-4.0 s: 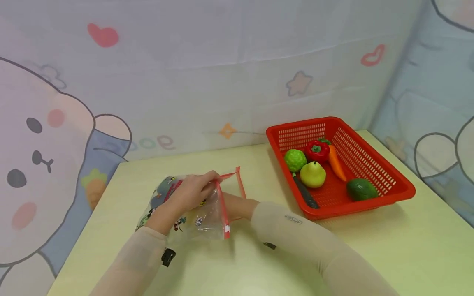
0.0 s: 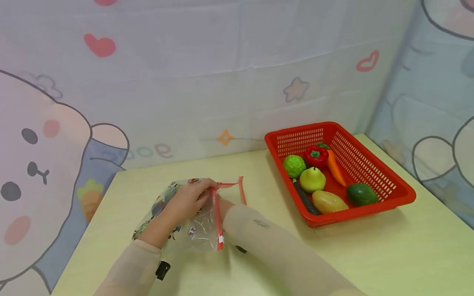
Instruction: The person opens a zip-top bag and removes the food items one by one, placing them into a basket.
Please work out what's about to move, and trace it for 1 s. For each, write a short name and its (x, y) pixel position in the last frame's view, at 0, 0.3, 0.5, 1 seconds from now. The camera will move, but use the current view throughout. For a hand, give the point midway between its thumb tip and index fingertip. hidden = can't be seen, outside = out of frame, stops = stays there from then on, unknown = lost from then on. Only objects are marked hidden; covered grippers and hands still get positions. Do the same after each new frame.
red bell pepper: hidden hidden (219, 221) (267, 188)

